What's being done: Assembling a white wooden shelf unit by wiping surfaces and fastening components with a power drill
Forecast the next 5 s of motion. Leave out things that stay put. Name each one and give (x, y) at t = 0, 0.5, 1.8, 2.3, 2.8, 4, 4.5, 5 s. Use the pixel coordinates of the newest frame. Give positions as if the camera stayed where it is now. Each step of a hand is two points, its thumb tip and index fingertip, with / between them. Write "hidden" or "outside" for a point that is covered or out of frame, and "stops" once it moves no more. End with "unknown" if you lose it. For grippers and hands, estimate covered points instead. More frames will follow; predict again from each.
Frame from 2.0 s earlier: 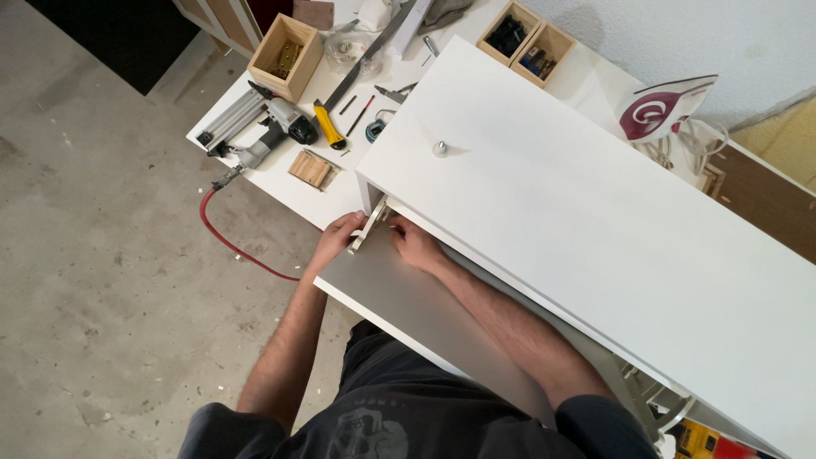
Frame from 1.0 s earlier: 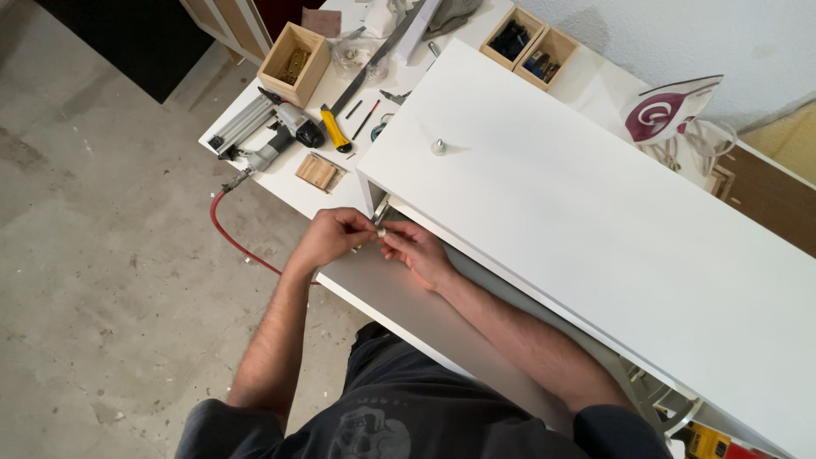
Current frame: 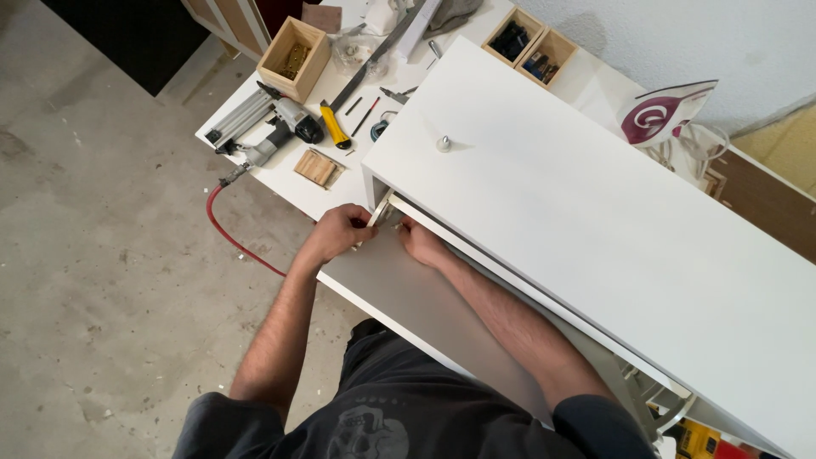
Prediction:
right hand: (395, 230)/(397, 225) (393, 229)/(398, 222) (389, 213)/(400, 204) (379, 208)/(390, 200) (381, 209)/(391, 201) (387, 212)/(397, 204) stops

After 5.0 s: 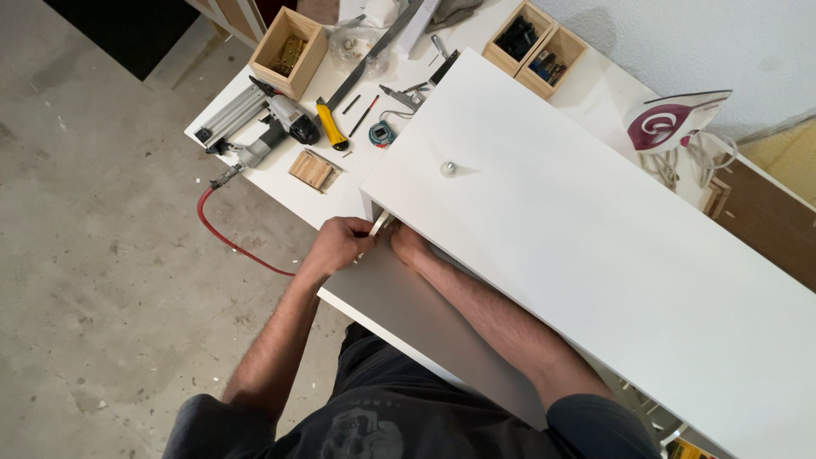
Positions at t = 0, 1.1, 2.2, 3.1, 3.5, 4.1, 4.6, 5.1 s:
left hand: (377, 246)/(377, 237) (378, 245)/(375, 238) (376, 235)/(367, 233) (374, 229)/(362, 231) (376, 227)/(364, 229) (375, 233)/(364, 228) (369, 226)/(361, 223) (370, 227)/(361, 225)

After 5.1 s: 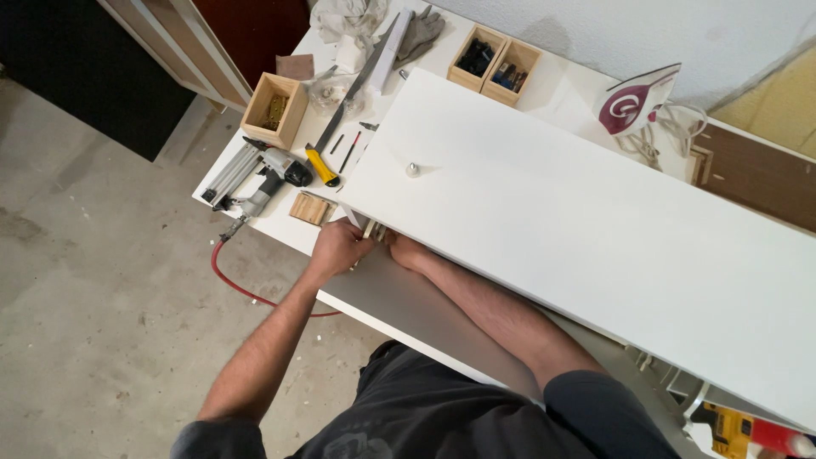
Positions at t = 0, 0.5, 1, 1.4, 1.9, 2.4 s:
yellow and black cordless drill: (727, 427) (727, 427) (727, 427) (729, 416) (801, 444) hidden
left hand: (370, 245)/(362, 245) (358, 242)/(339, 243) unknown
right hand: (385, 228)/(388, 232) (448, 324)/(441, 306) outside (692, 426)/(691, 397) (766, 443)/(761, 423) unknown

